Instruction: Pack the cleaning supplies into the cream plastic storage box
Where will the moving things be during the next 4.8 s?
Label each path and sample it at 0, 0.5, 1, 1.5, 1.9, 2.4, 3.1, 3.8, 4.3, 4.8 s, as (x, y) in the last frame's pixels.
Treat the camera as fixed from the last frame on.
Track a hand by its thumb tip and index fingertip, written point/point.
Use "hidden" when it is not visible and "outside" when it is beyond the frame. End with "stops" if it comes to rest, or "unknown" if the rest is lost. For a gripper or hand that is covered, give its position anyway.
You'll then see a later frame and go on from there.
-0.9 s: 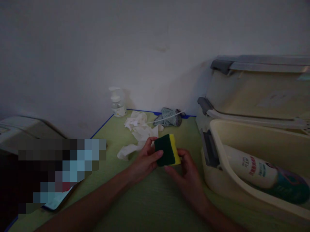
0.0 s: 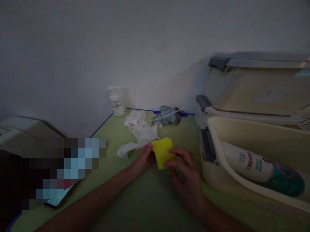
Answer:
yellow and green sponge: (164, 153) (164, 149) (160, 145) (163, 120) (282, 119) (295, 154) (291, 163) (275, 157) stops
blue-green cleaning cloth: (169, 115) (169, 115) (169, 115) (169, 115) (169, 115) (169, 115) (169, 115) (169, 115) (169, 115) (180, 113)
left hand: (159, 141)/(167, 142) (162, 146)/(154, 136) (164, 148)/(155, 139) (170, 129)/(160, 115) (268, 129)/(266, 111) (286, 154)/(290, 150) (272, 162)/(275, 171) (257, 102)/(249, 102) (170, 127)/(178, 123) (184, 119)/(185, 122)
right hand: (175, 167)/(165, 167) (174, 151)/(176, 153) (173, 151)/(175, 149) (167, 162)/(168, 158) (166, 167)/(166, 162) (162, 173)/(164, 165) (161, 174)/(162, 166) (163, 172)/(163, 167) (163, 170)/(161, 169) (163, 171)/(162, 170)

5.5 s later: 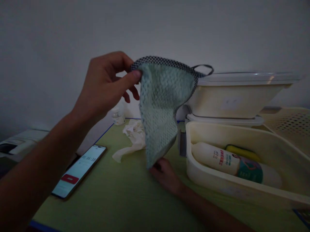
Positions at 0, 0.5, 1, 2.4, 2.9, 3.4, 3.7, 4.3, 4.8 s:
blue-green cleaning cloth: (162, 106) (136, 152) (122, 164) (137, 133) (132, 163) (92, 167) (128, 187) (136, 188) (137, 189)
left hand: (143, 77)/(137, 81) (129, 129)/(129, 134) (129, 144)/(128, 149) (140, 110)/(133, 113) (105, 109)/(95, 114) (35, 164)/(59, 144) (104, 166)/(115, 147) (136, 179)/(142, 159) (132, 170)/(133, 152)
right hand: (150, 167)/(149, 169) (149, 165)/(148, 167) (152, 164)/(149, 156) (152, 162)/(151, 159) (154, 160)/(148, 152) (171, 153)/(143, 148) (158, 139)/(144, 139) (143, 193)/(143, 165) (145, 184)/(148, 162)

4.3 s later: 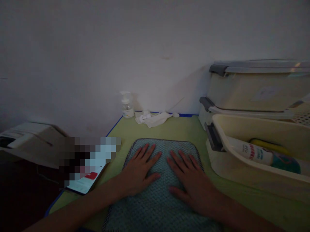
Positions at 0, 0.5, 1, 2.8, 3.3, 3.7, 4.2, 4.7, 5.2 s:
blue-green cleaning cloth: (161, 184) (161, 185) (160, 183) (164, 197) (168, 206) (171, 216) (170, 200) (169, 197) (168, 195)
left hand: (158, 175)/(161, 154) (152, 165)/(150, 147) (153, 164)/(155, 149) outside unknown
right hand: (168, 188)/(164, 160) (171, 180)/(169, 157) (167, 168)/(167, 150) outside unknown

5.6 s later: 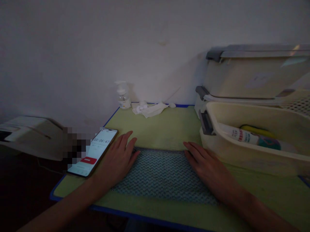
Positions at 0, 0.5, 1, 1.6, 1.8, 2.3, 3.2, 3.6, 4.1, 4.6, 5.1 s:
blue-green cleaning cloth: (162, 174) (161, 172) (164, 173) (169, 174) (170, 175) (172, 175) (172, 175) (172, 175) (169, 174) (168, 175) (169, 172)
left hand: (138, 149)/(137, 140) (155, 170)/(162, 154) (154, 176)/(162, 155) (154, 174)/(162, 155) (157, 173)/(162, 154) (168, 169)/(171, 156) (173, 178)/(175, 159) (171, 175)/(174, 158) (171, 187)/(178, 161) (171, 191)/(178, 161) (173, 189)/(171, 156)
right hand: (199, 157)/(185, 153) (165, 173)/(159, 155) unknown

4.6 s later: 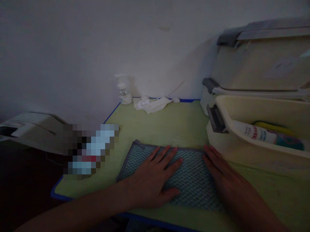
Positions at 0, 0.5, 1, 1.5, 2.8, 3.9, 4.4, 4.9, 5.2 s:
blue-green cleaning cloth: (172, 175) (173, 172) (168, 172) (166, 174) (164, 168) (174, 147) (176, 144) (175, 144) (173, 145)
left hand: (176, 192)/(183, 160) (178, 191)/(176, 154) (151, 170)/(155, 146) unknown
right hand: (220, 175)/(201, 153) (179, 175)/(178, 149) (182, 176)/(181, 150) (184, 180)/(183, 152) (235, 188)/(206, 180) (187, 147)/(178, 144) (176, 160)/(164, 158) (176, 166)/(160, 161) (173, 165)/(161, 163)

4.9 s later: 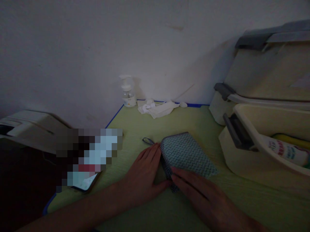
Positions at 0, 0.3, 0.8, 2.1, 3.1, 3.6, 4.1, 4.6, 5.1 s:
blue-green cleaning cloth: (186, 158) (185, 159) (185, 159) (181, 162) (180, 162) (180, 163) (189, 166) (182, 165) (178, 172)
left hand: (166, 178)/(165, 148) (166, 180)/(162, 144) (169, 188)/(163, 144) (171, 162)/(172, 152) (196, 182)/(206, 160) (198, 184)/(202, 154) (185, 180)/(185, 149) (178, 181)/(178, 150) (172, 160)/(179, 153)
right hand: (192, 187)/(171, 179) (189, 188)/(172, 182) (184, 187)/(169, 184) (198, 197)/(189, 195) (203, 186)/(202, 188) (205, 186)/(200, 187) (199, 165)/(190, 149) (189, 175)/(186, 153) (190, 190)/(191, 177)

